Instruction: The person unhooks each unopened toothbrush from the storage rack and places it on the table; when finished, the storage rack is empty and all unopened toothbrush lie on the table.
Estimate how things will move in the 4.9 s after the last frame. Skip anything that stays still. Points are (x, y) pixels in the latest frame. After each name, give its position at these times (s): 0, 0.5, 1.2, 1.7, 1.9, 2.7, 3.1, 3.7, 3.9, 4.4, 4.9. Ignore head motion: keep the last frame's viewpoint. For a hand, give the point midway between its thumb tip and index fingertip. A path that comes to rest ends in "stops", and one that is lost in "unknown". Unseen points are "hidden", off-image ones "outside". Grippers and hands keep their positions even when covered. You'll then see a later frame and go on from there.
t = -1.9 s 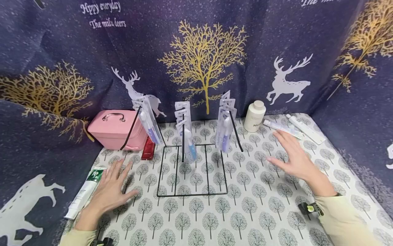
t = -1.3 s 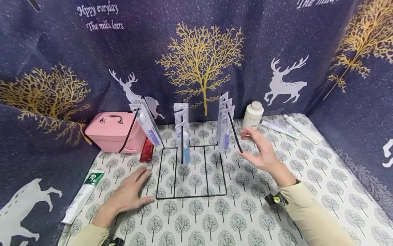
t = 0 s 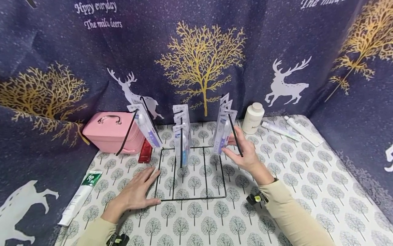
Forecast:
packaged purple toothbrush: (224, 133) (224, 134) (224, 135) (227, 140) (228, 143) (233, 161) (237, 171) (255, 174) (251, 169) (241, 173) (236, 177)
right hand: (228, 139) (229, 140) (230, 140) (231, 145) (233, 148) (239, 164) (243, 175) (261, 178) (259, 169) (246, 167) (237, 169)

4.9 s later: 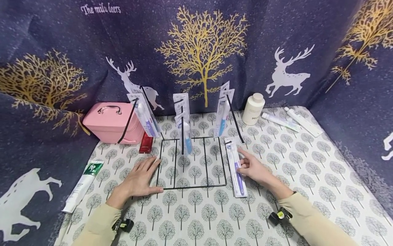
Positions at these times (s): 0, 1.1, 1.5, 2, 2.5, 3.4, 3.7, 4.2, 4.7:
packaged blue toothbrush: (224, 113) (224, 113) (224, 113) (224, 113) (224, 113) (222, 116) (223, 118) (224, 123) (229, 131)
right hand: (237, 160) (233, 164) (233, 148) (236, 129) (229, 121) (225, 121) (227, 122) (229, 126) (234, 135)

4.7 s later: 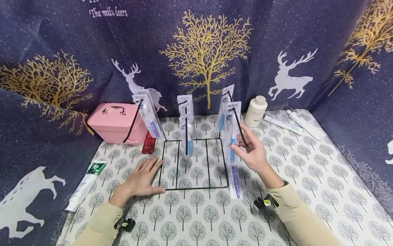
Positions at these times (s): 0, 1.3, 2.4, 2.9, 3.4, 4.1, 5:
packaged blue toothbrush: (233, 133) (239, 157) (262, 181) (252, 166) (247, 172) stops
right hand: (237, 136) (244, 160) (264, 176) (252, 159) (246, 164) (246, 166) (247, 151)

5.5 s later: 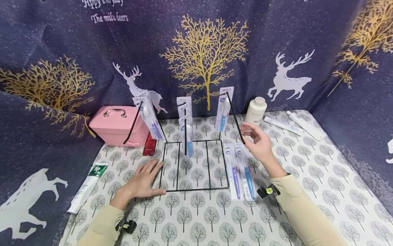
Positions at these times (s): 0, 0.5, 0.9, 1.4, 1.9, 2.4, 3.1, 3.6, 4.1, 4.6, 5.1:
packaged blue toothbrush: (223, 110) (223, 110) (223, 110) (223, 114) (223, 119) (226, 127) (234, 141) (240, 153) (245, 164) (251, 173) (266, 169)
right hand: (242, 131) (230, 119) (225, 118) (224, 120) (228, 122) (231, 129) (239, 144) (247, 156) (253, 166) (260, 177) (274, 171)

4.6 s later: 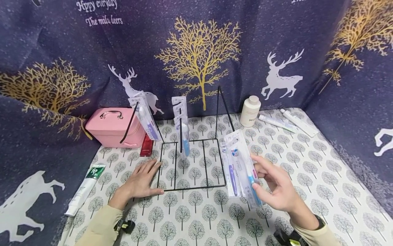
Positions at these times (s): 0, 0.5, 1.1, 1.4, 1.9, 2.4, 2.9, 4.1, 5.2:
packaged blue toothbrush: (244, 168) (259, 165) (255, 156) (254, 160) (252, 165) (251, 166) (252, 168) (247, 164) (247, 164)
right hand: (253, 172) (267, 166) (261, 153) (258, 154) (255, 158) (253, 159) (253, 163) (242, 152) (192, 138)

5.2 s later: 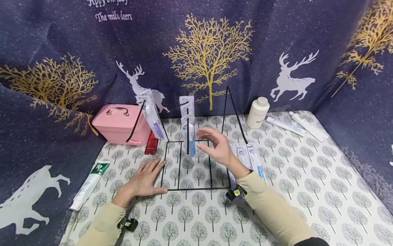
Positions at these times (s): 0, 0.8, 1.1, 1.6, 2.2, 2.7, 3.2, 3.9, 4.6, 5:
packaged blue toothbrush: (189, 137) (188, 139) (189, 141) (189, 145) (192, 155) (193, 163) (194, 170) (195, 181) (263, 152) (274, 147)
right hand: (198, 138) (191, 143) (192, 144) (194, 146) (196, 155) (196, 163) (198, 170) (203, 185) (271, 158) (279, 144)

